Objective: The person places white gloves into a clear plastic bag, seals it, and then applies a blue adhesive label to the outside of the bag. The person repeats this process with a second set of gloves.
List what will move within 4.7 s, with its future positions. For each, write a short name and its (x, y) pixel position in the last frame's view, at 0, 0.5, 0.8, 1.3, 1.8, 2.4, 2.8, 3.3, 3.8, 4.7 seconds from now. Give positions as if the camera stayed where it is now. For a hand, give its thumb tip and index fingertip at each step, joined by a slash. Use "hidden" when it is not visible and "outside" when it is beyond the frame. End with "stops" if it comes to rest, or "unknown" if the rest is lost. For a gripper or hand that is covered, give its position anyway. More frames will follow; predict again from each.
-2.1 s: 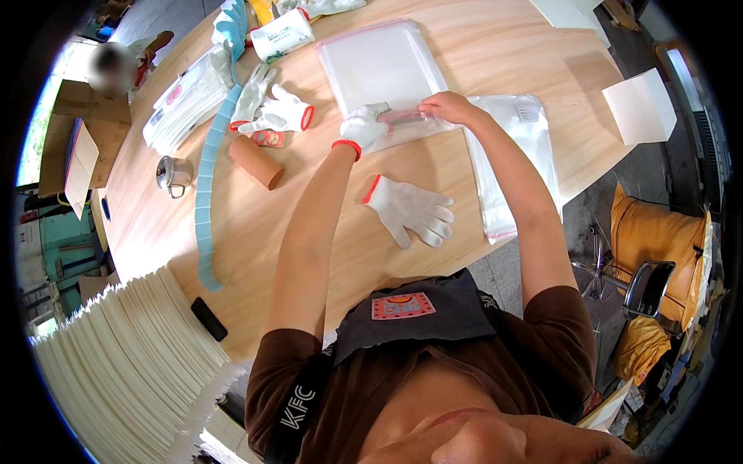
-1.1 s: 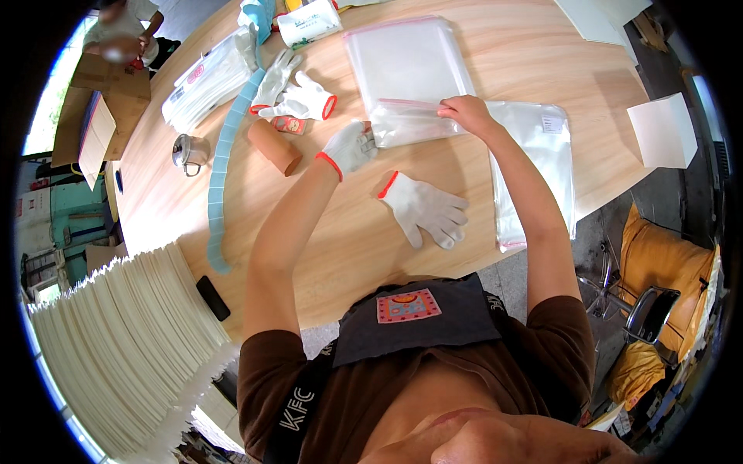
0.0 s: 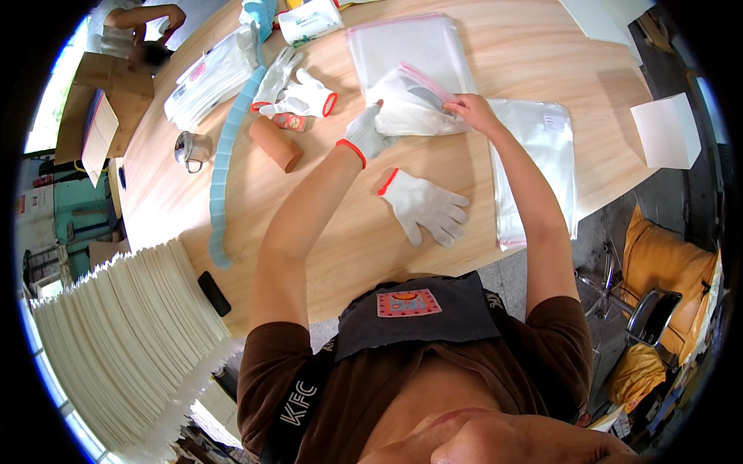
bundle of clear plastic bags: (412, 96) (417, 103) (379, 148) (336, 229) (315, 246) (283, 280) (296, 254) (298, 255) (300, 255) (324, 265)
stack of clear bags with pink seal strips: (407, 58) (406, 48) (403, 36) (403, 91) (394, 125) stops
left hand: (382, 103)/(387, 108) (381, 125)/(382, 120) (327, 187)/(330, 177) (270, 265)/(275, 254) (253, 290)/(262, 269) (239, 240)/(236, 218) (326, 305)/(318, 291) (330, 321)/(320, 304) (327, 316)/(321, 303) (310, 323)/(314, 310)
right hand: (445, 107)/(448, 106) (459, 82)/(459, 80) (462, 53)/(460, 49) (447, 130)/(439, 117) (342, 173)/(337, 147) (338, 285)/(338, 281) (346, 288)/(346, 284) (344, 290)/(346, 284) (363, 287)/(364, 276) (372, 303)/(383, 290)

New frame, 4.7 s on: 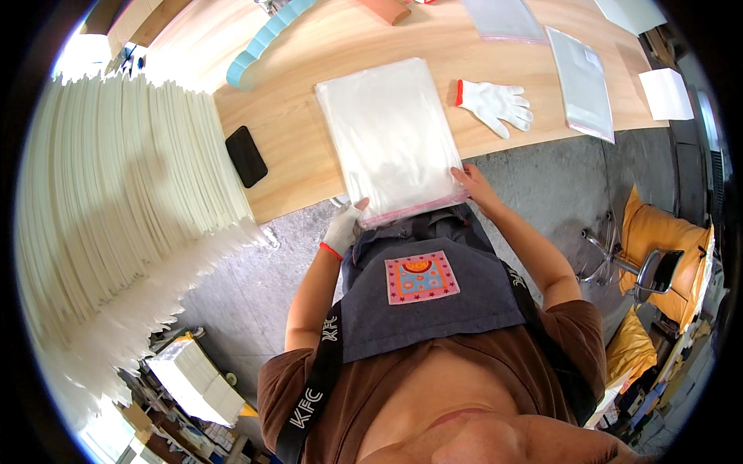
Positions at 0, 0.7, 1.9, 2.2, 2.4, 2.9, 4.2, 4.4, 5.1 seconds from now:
left hand: (360, 211)/(362, 199) (361, 202)/(363, 190) (328, 113)/(313, 106) (333, 110)/(315, 101) (324, 157)/(306, 140) (360, 202)/(363, 200) (343, 138)/(325, 131) (329, 145)/(320, 138) (416, 203)/(427, 197)
right hand: (451, 173)/(453, 171) (418, 116)/(430, 112) (405, 78)/(420, 61) (406, 73)/(421, 57) (439, 92)/(444, 76) (447, 169)/(464, 169) (424, 96)/(432, 82) (419, 81)/(425, 67) (342, 79)/(343, 72)

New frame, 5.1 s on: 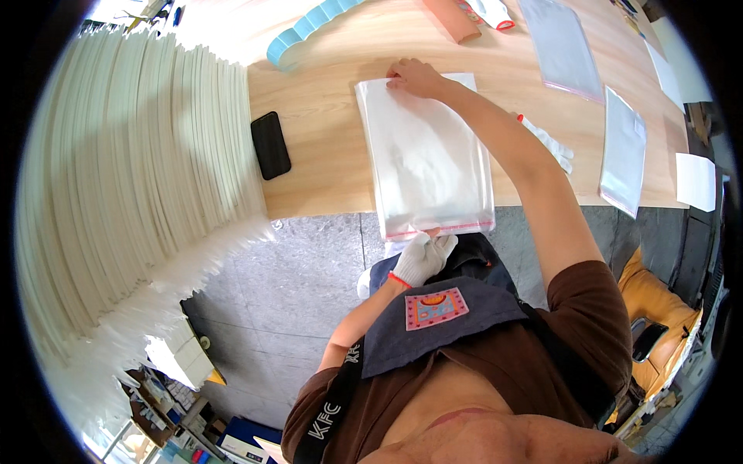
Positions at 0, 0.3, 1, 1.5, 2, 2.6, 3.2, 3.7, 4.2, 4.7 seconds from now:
bundle of clear plastic bags: (427, 159) (425, 158) (422, 157) (421, 155) (417, 153) (416, 155) (417, 153) (420, 163) (416, 156) (414, 149)
left hand: (433, 231)/(445, 226) (431, 233)/(440, 227) (435, 229)/(454, 227) (356, 122)/(347, 110) (361, 113)/(348, 99) (356, 217)/(364, 216) (373, 226)/(379, 218) (376, 232)/(381, 232) (376, 231)/(375, 232) (375, 216)/(373, 211)
right hand: (390, 84)/(392, 76) (384, 87)/(385, 73) (442, 67)/(440, 66) (455, 85)/(469, 72) (462, 79)/(471, 72) (498, 207)/(493, 214) (476, 212)/(468, 211) (476, 223)/(470, 229) (465, 226)/(462, 231) (462, 212)/(457, 214)

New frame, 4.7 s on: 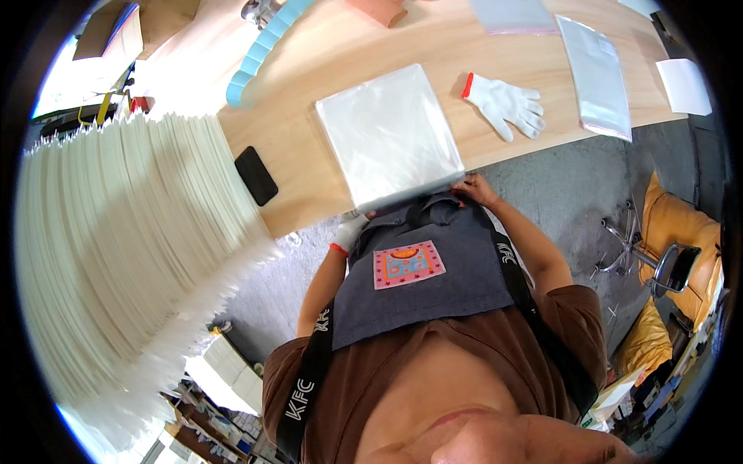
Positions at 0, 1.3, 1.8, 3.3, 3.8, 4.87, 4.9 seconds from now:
long label strip with blue backing: (261, 49) (350, 18) (376, 33) (356, 59) stops
small white printed label: hidden hidden hidden (404, 88) (406, 59) (403, 92) (403, 92)
left hand: (372, 211)/(370, 207) (339, 122)/(341, 110) (340, 92)/(352, 92) (363, 118)/(363, 110) (357, 124)/(360, 117) stops
right hand: (453, 184)/(451, 187) (364, 89)/(353, 87) (373, 133)/(367, 125) (410, 78)/(411, 78) (427, 97)/(415, 68) (408, 85)/(411, 82) (408, 85)/(411, 82)

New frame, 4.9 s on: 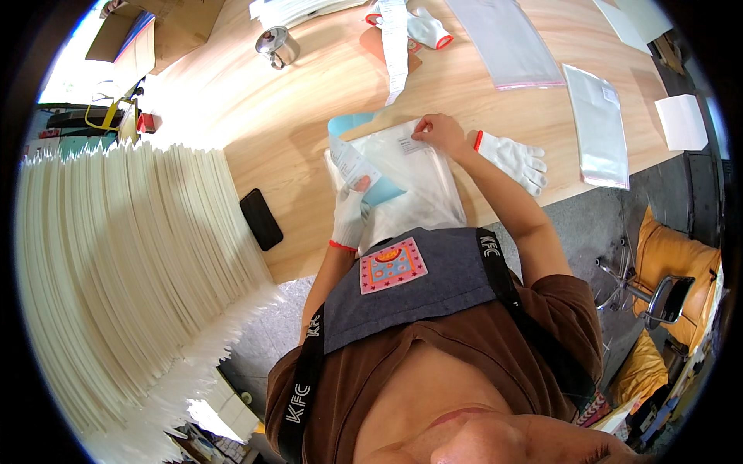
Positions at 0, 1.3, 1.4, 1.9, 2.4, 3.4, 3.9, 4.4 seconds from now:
long label strip with blue backing: (369, 115) (398, 106) (398, 106) (389, 108) (386, 104) (387, 103) (400, 106) (388, 107)
small white printed label: hidden hidden (391, 172) (386, 185) (414, 141) (413, 139) hidden hidden
left hand: (364, 179)/(367, 171) (394, 175)/(394, 162) (392, 175)/(395, 164) (373, 165)/(374, 155) (373, 165)/(375, 155) (374, 167)/(369, 152) (386, 170)/(387, 161) (381, 167)/(389, 159)
right hand: (417, 137)/(420, 134) (409, 179)/(405, 168) (402, 175)/(399, 163) (405, 180)/(405, 176) (419, 132)/(422, 130) (422, 131)/(421, 125) (428, 213)/(427, 210) (400, 183)/(395, 172)

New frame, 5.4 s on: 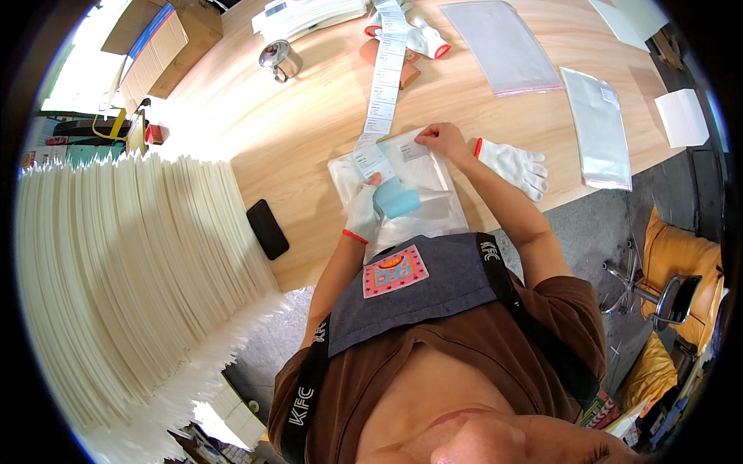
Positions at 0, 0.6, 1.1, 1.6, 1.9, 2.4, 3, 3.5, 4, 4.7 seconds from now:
long label strip with blue backing: (380, 117) (380, 117) (388, 116) (396, 116) (396, 118) (374, 110) (373, 112) (378, 115) (385, 115) (372, 104)
small white printed label: hidden hidden hidden hidden (392, 190) (388, 187) (415, 151) (413, 151) (431, 145) hidden
left hand: (378, 175)/(383, 168) (377, 175)/(383, 168) (360, 172)/(369, 164) (390, 183)/(394, 175) (383, 175)/(392, 169) (377, 174)/(383, 167) (374, 174)/(381, 170) (375, 175)/(381, 170) (385, 178)/(390, 172) (351, 168)/(363, 158)
right hand: (418, 141)/(422, 139) (418, 149)/(420, 125) (422, 173)/(423, 170) (408, 185)/(406, 170) (403, 194)/(398, 180) (399, 191)/(401, 182) (423, 145)/(423, 146) (420, 145)/(422, 142) (426, 152)/(433, 125) (423, 202)/(419, 198)

